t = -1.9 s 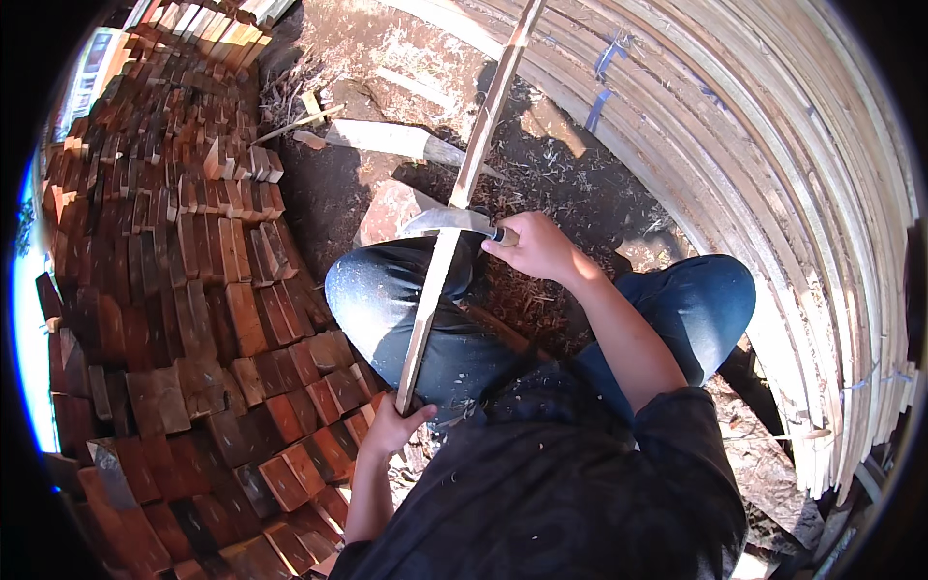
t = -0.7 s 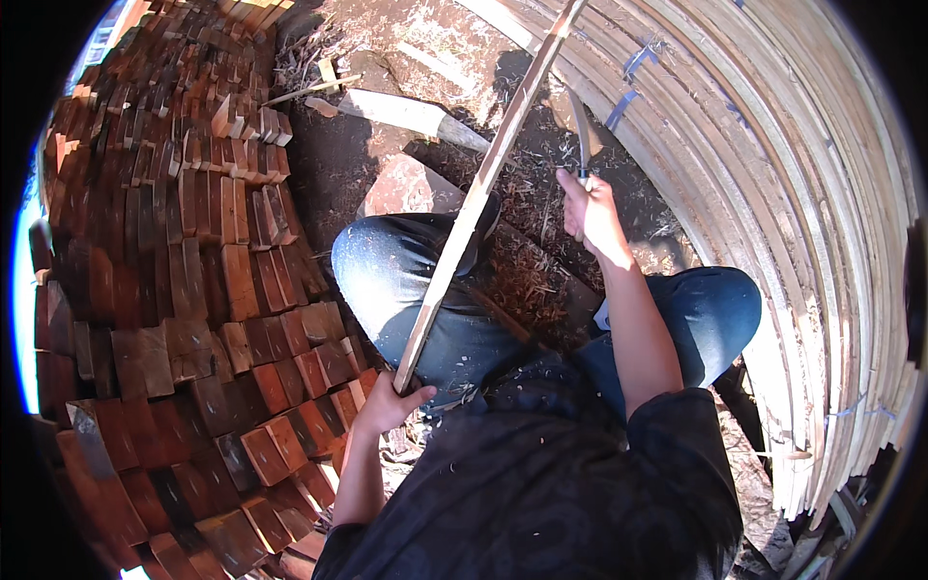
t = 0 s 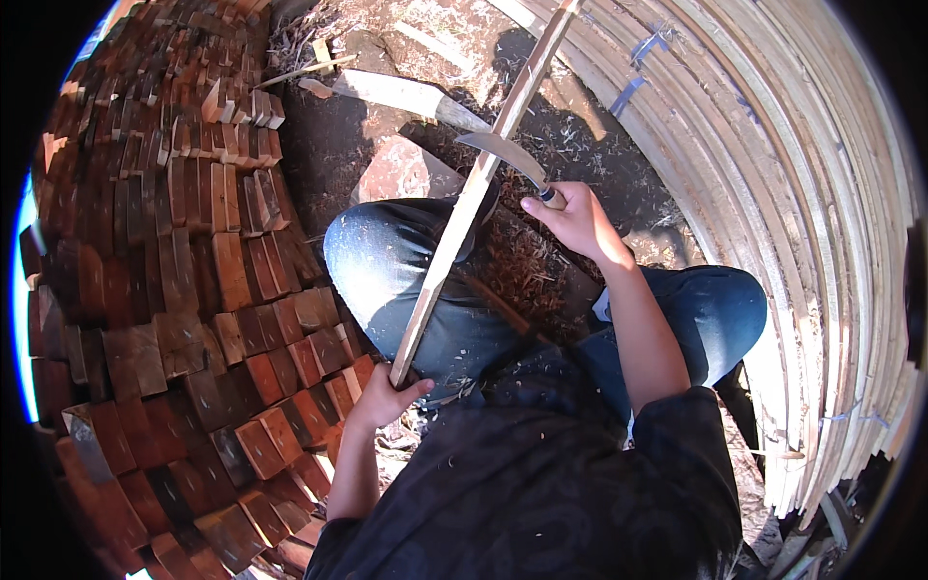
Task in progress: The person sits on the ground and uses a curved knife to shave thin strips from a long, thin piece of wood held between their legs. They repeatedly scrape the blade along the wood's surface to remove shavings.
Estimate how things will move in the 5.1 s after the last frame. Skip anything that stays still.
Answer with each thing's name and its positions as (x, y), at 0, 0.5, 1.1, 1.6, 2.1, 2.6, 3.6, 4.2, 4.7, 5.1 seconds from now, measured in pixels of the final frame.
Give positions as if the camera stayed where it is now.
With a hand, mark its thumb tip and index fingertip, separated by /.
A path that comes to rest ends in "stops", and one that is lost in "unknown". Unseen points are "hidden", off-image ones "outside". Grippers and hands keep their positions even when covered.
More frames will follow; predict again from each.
long thin wooden strip: (480, 177) (485, 180) (492, 208) (490, 209) (493, 205) (490, 210) (489, 221) (487, 218) (486, 206) (481, 211)
curved knife with wooden handle: (526, 165) (520, 158) (520, 215) (540, 187) (503, 229) (548, 135) (624, 120) (552, 133) (545, 141) (512, 162)
left hand: (431, 380)/(413, 393) (433, 382)/(410, 398) (439, 375)/(422, 390) (438, 371)/(420, 387) (442, 372)/(420, 385) (442, 371)/(420, 379) (441, 375)/(418, 388) (445, 378)/(423, 377) (444, 371)/(415, 370) (439, 377)/(412, 379)
right hand: (521, 206)/(542, 216) (512, 209)/(526, 203) (536, 254)/(544, 245) (555, 207)/(572, 207) (522, 246)/(544, 246) (552, 180)/(577, 191) (630, 157)/(641, 183) (563, 162)/(589, 172) (553, 175)/(579, 181) (524, 187)/(560, 194)

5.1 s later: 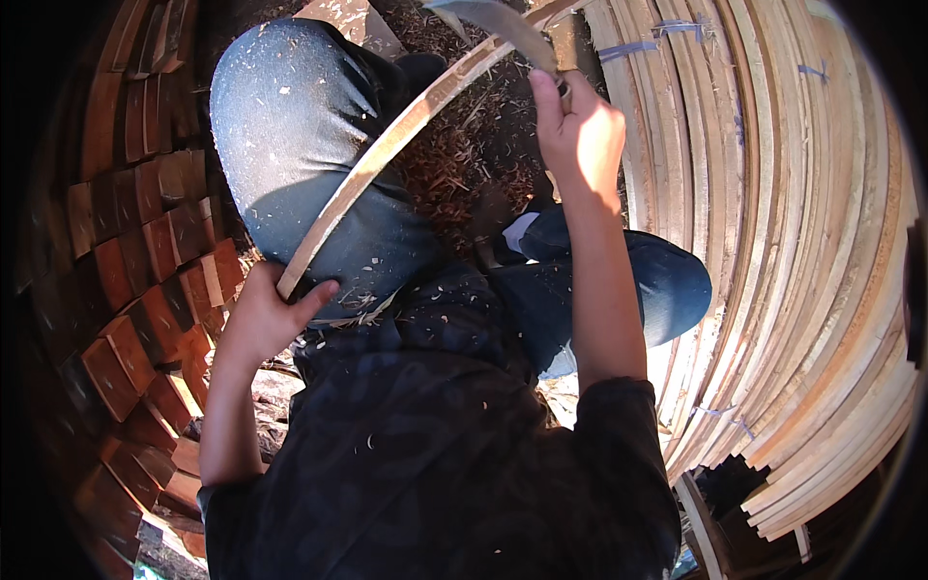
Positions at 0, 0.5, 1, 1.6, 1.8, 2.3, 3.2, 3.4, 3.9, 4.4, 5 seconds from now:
long thin wooden strip: (450, 83) (455, 79) (446, 77) (429, 78) (445, 66) (436, 72) (436, 75) (448, 74) stops
curved knife with wooden handle: (531, 43) (592, 33) (576, 37) (609, 31) (492, 90) (604, 26) (593, 27) (593, 25) (597, 28) (597, 33) (587, 31)
left hand: (334, 287)/(292, 283) (339, 280)/(301, 266) (337, 280)/(299, 262) (339, 279)/(300, 255) stops
right hand: (533, 76)/(565, 103) (574, 59)/(603, 89) (547, 69)/(571, 99) (592, 57)/(611, 85) (532, 88)/(563, 103) (595, 50)/(607, 80) (558, 55)/(581, 78) (587, 51)/(580, 76) (588, 62)/(580, 87) (613, 50)/(593, 81) (596, 55)/(582, 99)

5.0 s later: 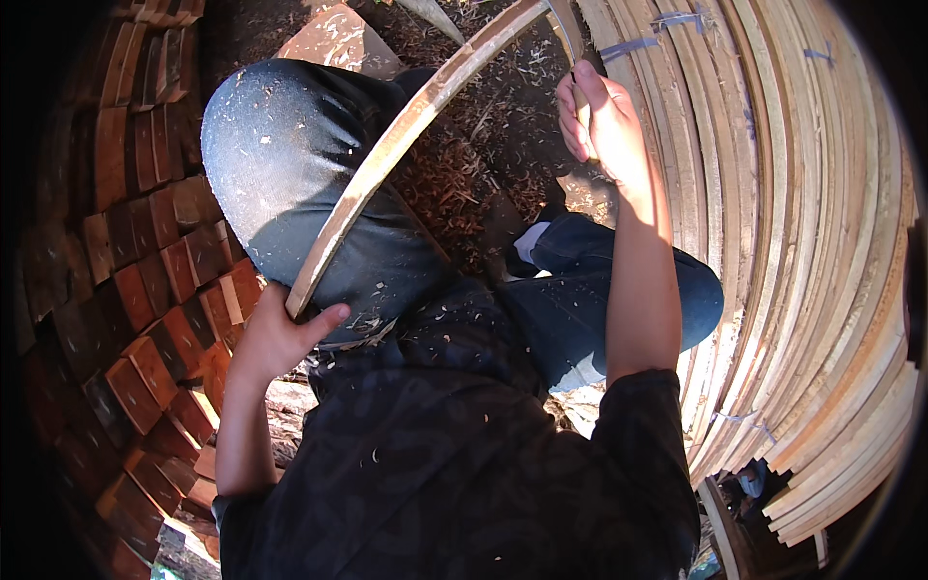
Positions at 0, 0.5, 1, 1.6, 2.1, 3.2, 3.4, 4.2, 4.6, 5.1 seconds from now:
long thin wooden strip: (432, 97) (428, 99) (425, 101) (429, 99) (438, 99) (445, 84) (454, 79) (469, 70) (468, 76) (444, 80)
curved knife with wooden handle: (570, 35) (599, 41) (577, 22) (584, 18) (604, 18) outside (541, 18) outside (658, 6) (550, 97)
left hand: (347, 310)/(307, 276) (344, 310)/(310, 287) (340, 313)/(304, 292) (338, 312)/(303, 290) (344, 311)/(308, 276) (344, 309)/(309, 279) (346, 311)/(311, 282) (347, 308)/(308, 286) (345, 308)/(310, 282) (342, 303)/(319, 309)
right hand: (581, 60)/(574, 108) (617, 53)/(607, 102) (574, 40)/(578, 98) (581, 45)/(591, 97) (610, 43)/(605, 92) (618, 21)/(616, 72) (600, 32)/(593, 90) (628, 32)/(646, 81) (650, 41)/(649, 83) (526, 148)/(549, 172)

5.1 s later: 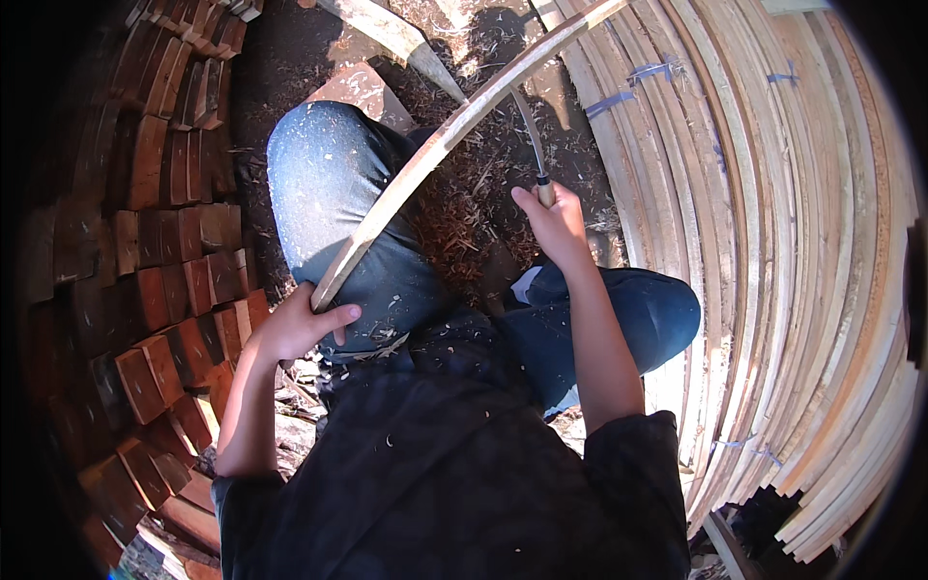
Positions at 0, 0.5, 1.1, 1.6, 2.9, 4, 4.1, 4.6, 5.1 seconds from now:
long thin wooden strip: (452, 130) (456, 122) (487, 139) (502, 132) (479, 132) (495, 100) (510, 87) (522, 74) (528, 77)
curved knife with wooden handle: (536, 146) (549, 242) (516, 237) (478, 224) (462, 153) (503, 156) (498, 155) (613, 118) (580, 168)
left hand: (359, 308)/(336, 319) (340, 273)/(342, 293) (377, 271)/(373, 295) (396, 278)/(383, 287) (380, 294)/(375, 307) (376, 279)/(345, 261) (376, 277)/(345, 264) (371, 296)/(354, 296) (386, 306)/(377, 285)
right hand: (517, 190)/(538, 210) (527, 272)/(528, 282) (504, 280)/(505, 287) (464, 266)/(468, 266) (471, 208)/(494, 214) (522, 176)/(563, 176) (518, 176)/(555, 181) (605, 157)/(622, 173) (562, 217)/(581, 212)

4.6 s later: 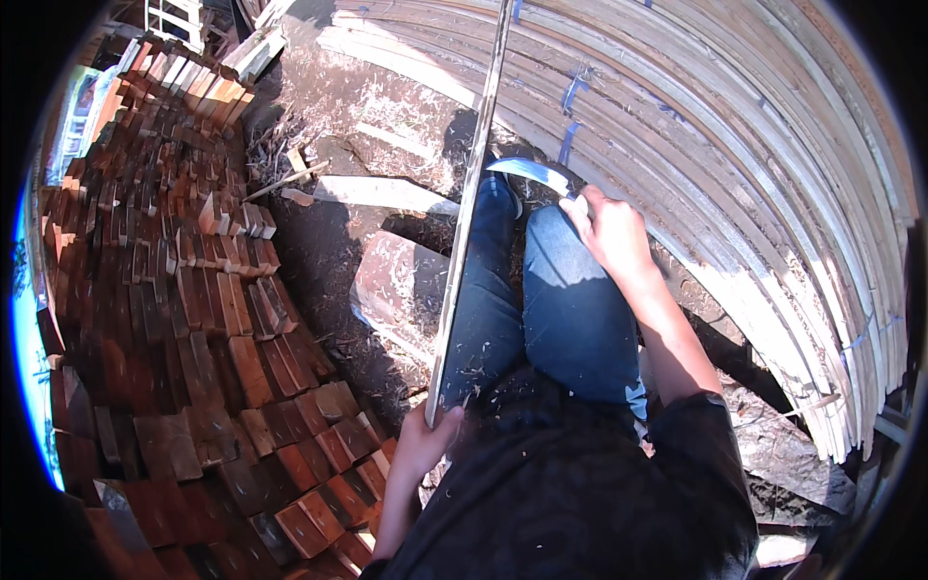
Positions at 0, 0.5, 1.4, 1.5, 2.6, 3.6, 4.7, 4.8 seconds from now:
long thin wooden strip: (468, 196) (474, 195) (461, 236) (460, 235) (463, 276) (440, 187) (448, 162) (440, 174)
curved knife with wooden handle: (548, 177) (546, 236) (462, 288) (451, 306) (503, 239) (453, 305) (482, 209) (467, 231)
left hand: (457, 406)/(449, 412) (473, 409)/(464, 397) (448, 418)/(440, 419) (448, 418)/(439, 420) (436, 407)/(450, 424) (405, 415)/(409, 429) (415, 386)/(423, 412) (411, 385)/(422, 411)
right hand: (562, 211)/(586, 209) (557, 280)/(569, 266) (498, 304)/(496, 283) (493, 314)/(490, 294) (527, 265)/(539, 253) (486, 325)/(493, 315) (502, 224)/(526, 223) (490, 247)/(516, 245)

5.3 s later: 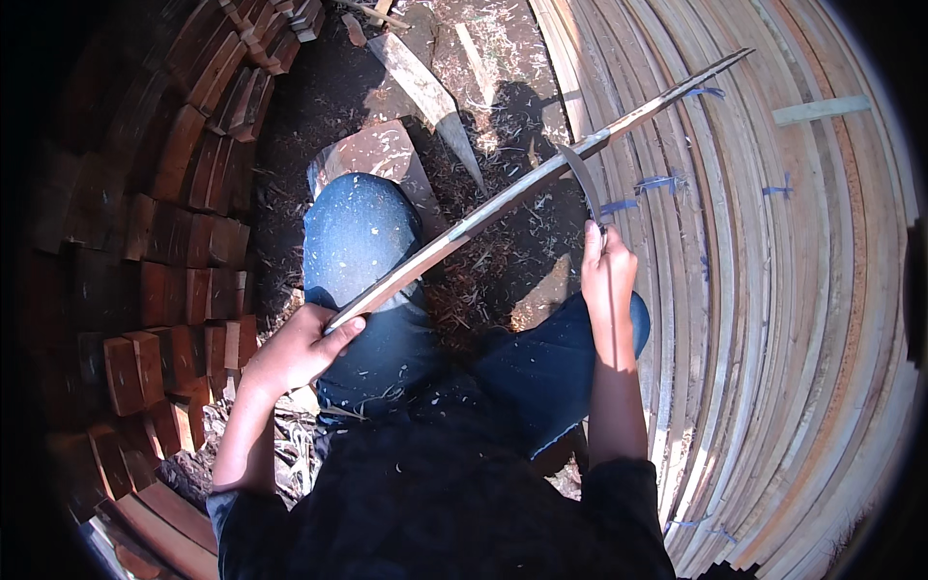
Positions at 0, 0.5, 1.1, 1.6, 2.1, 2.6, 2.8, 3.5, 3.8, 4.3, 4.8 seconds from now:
long thin wooden strip: (529, 181) (464, 214) (467, 242) (413, 282) (413, 282) (413, 282) (476, 237) (474, 237) (448, 248) stops
curved knife with wooden handle: (590, 194) (433, 328) (526, 254) (520, 247) (538, 249) (515, 258) (526, 262) (482, 288) (512, 256) (506, 248) (549, 223)
left hand: (362, 322)/(337, 351) (351, 312)/(336, 360) (373, 352)/(333, 337) (576, 434)/(575, 412) (640, 448)/(649, 422) (544, 439)/(554, 414) (344, 394)/(316, 363) (340, 367)/(322, 383) (334, 357)/(313, 378) (342, 354)/(324, 373) (342, 357)/(325, 374)
right hand: (588, 226)/(597, 242) (449, 353)/(461, 354) (491, 301)/(495, 297) (483, 287)/(485, 284) (491, 291)/(495, 286) (483, 299)/(494, 286) (495, 308)/(507, 295) (510, 322)/(513, 287) (518, 299)/(522, 269) (512, 290)/(514, 257) (525, 276)/(531, 243)

